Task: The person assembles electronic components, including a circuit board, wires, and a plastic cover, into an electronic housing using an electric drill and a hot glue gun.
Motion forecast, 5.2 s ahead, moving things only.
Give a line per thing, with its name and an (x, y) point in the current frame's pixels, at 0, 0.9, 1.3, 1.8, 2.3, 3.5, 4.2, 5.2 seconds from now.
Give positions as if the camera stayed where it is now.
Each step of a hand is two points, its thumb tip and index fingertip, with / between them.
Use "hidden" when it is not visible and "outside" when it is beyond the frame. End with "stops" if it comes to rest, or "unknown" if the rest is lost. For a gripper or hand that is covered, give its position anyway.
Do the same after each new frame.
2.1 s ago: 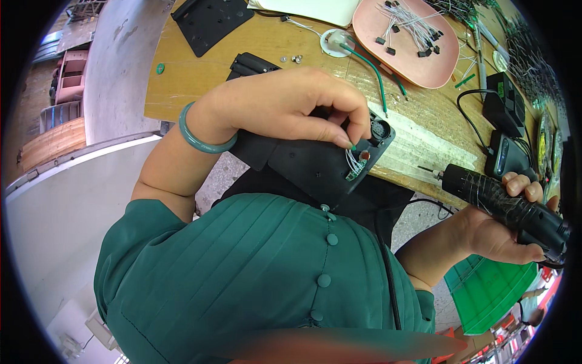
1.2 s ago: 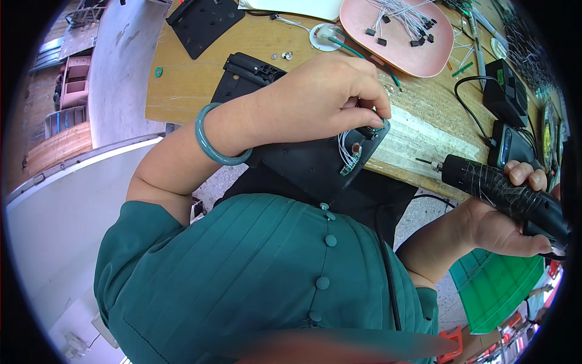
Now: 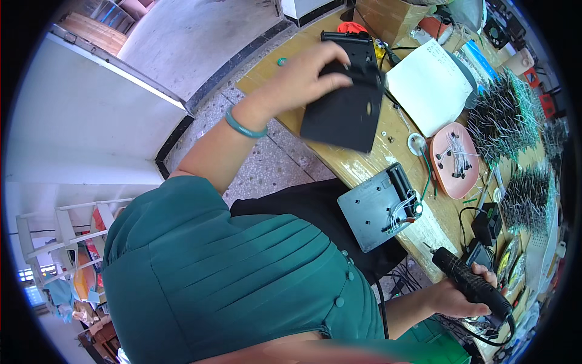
black electric screwdriver: (471, 283) (472, 285) (469, 288) (469, 287) (473, 283) (473, 284) (474, 274) (480, 253)
black housing with circuit board and white wires: (378, 207) (382, 209) (378, 213) (382, 214) (393, 215) (393, 215) (393, 215) (382, 215)
black plastic cover: (344, 96) (366, 79) stops
small metal screw: hidden hidden hidden hidden (394, 138) (406, 230) (420, 223) (424, 215)
left hand: (345, 82)/(344, 64) (408, 174)/(413, 168) (413, 207)/(420, 199) (414, 208)/(418, 201) (390, 141)/(394, 134) (397, 231)/(406, 227) (411, 227)/(426, 219) (414, 207)/(419, 203)

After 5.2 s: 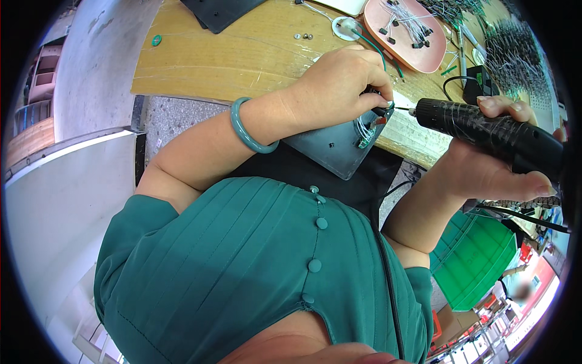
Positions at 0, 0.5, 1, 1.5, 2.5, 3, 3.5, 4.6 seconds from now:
black electric screwdriver: (489, 135) (480, 107) (476, 101) (476, 107) (506, 166) (499, 169) (493, 166) (490, 153)
small metal screw: (394, 107) (388, 103) (387, 98) (383, 95) hidden hidden hidden hidden
small metal screw: hidden hidden hidden hidden (312, 22) (377, 124) (374, 125) (375, 108)
left hand: (380, 101)/(383, 94) (381, 102)/(383, 95) (381, 105)/(383, 98) (381, 105)/(383, 98) (315, 30)/(309, 27) (369, 134)/(375, 119) (370, 132)/(385, 114) (374, 123)/(403, 90)
right hand: (543, 221)/(551, 122) (553, 166)/(498, 61) (550, 179)/(486, 62) (527, 189)/(484, 50) unknown

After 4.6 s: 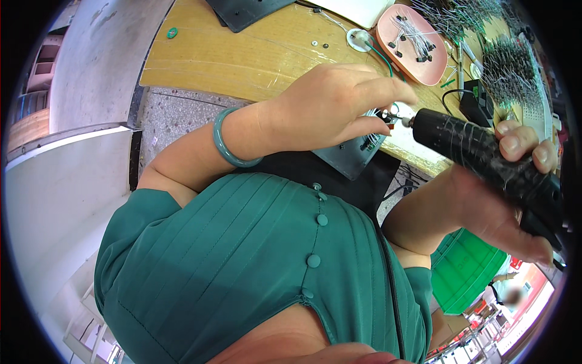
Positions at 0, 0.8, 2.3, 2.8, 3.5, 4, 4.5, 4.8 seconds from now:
black electric screwdriver: (485, 157) (460, 103) hidden (518, 231) (522, 178) (522, 202) (514, 219) (518, 205)
black housing with circuit board and white wires: (348, 130) (345, 130) (350, 123) (340, 121) (331, 121) (330, 119) (328, 117) (333, 119)
left hand: (382, 128)/(412, 100) (361, 111)/(383, 87) (352, 108)/(372, 103) (339, 108)/(358, 108) (336, 111)/(357, 109) (337, 109)/(357, 108) (334, 106)/(353, 105) unknown
right hand: (518, 287)/(549, 179) (544, 179)/(533, 96) unknown

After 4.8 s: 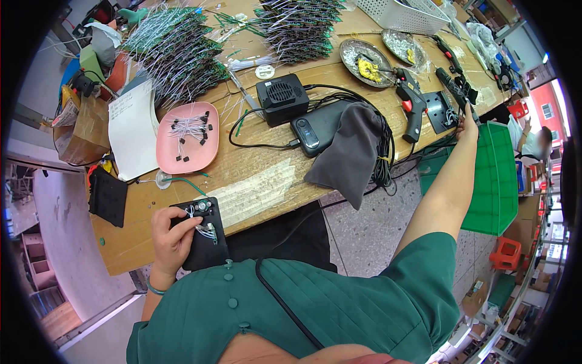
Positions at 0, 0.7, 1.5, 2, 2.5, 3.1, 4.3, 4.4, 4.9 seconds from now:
black electric screwdriver: (456, 92) (421, 116) stops
black housing with circuit board and white wires: (200, 235) (203, 237) (208, 242) (205, 247) (208, 245) (207, 245) (210, 244) (209, 245) (206, 249)
right hand: (467, 100)/(461, 113) (468, 109)/(468, 104) (221, 223)/(215, 217) (220, 227)/(211, 221) (226, 215)/(221, 213) (221, 218)/(216, 215) (224, 225)/(219, 214) (223, 226)/(219, 214) (209, 223)/(206, 217)

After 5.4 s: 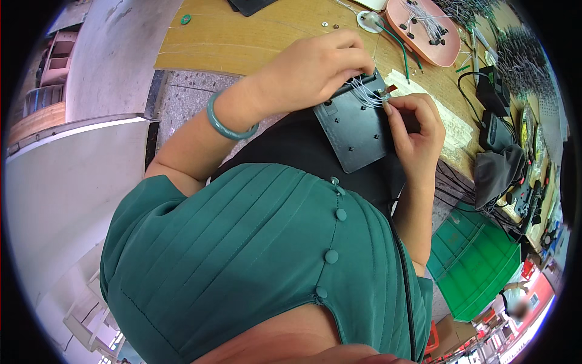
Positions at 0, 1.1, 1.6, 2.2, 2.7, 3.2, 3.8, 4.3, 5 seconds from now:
black housing with circuit board and white wires: (354, 120) (354, 120) (356, 122) (359, 122) (358, 123) (353, 122) (353, 120) (336, 107) (345, 100)
left hand: (352, 74)/(361, 66) (362, 72)/(363, 76) (364, 80)/(363, 75) (366, 108)/(368, 109) (369, 101)/(371, 96) (369, 96)/(366, 94) (339, 96)/(352, 66) (348, 71)/(369, 57) (367, 122)/(362, 109)
right hand: (388, 107)/(394, 105) (398, 117)/(405, 115) (400, 119)/(408, 116) (399, 117)/(405, 116) (395, 119)/(401, 116) (380, 118)/(383, 109) (392, 120)/(401, 119) (412, 114)/(418, 92) (385, 113)/(387, 100)

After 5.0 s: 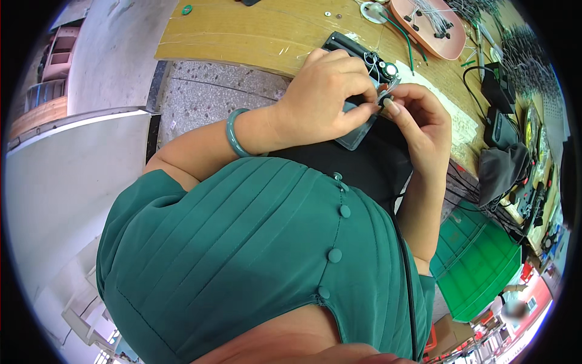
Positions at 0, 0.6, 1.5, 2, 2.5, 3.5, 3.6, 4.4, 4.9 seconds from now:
black housing with circuit board and white wires: (348, 91) (343, 91) (342, 89) (346, 84) (342, 66) (352, 53) (350, 54) (340, 59) (348, 54)
black hot glue gun with red trigger: (527, 182) (527, 182) (527, 182) (527, 182) (527, 182) (523, 189) (522, 193) (529, 241) (514, 263)
left hand: (371, 113)/(366, 100) (356, 106)/(356, 103) (359, 108)/(359, 102) (359, 100)/(357, 96) (346, 76)/(359, 66) (364, 85)/(362, 79) (367, 85)/(364, 78) (369, 86)/(365, 80) (362, 83)/(357, 76)
right hand: (390, 104)/(391, 92) (384, 100)/(389, 90) (383, 103)/(388, 93) (382, 105)/(389, 100) (387, 104)/(392, 102) (518, 190)/(516, 200) (513, 191)/(511, 203) (530, 234)/(527, 220) (514, 249)/(511, 248)

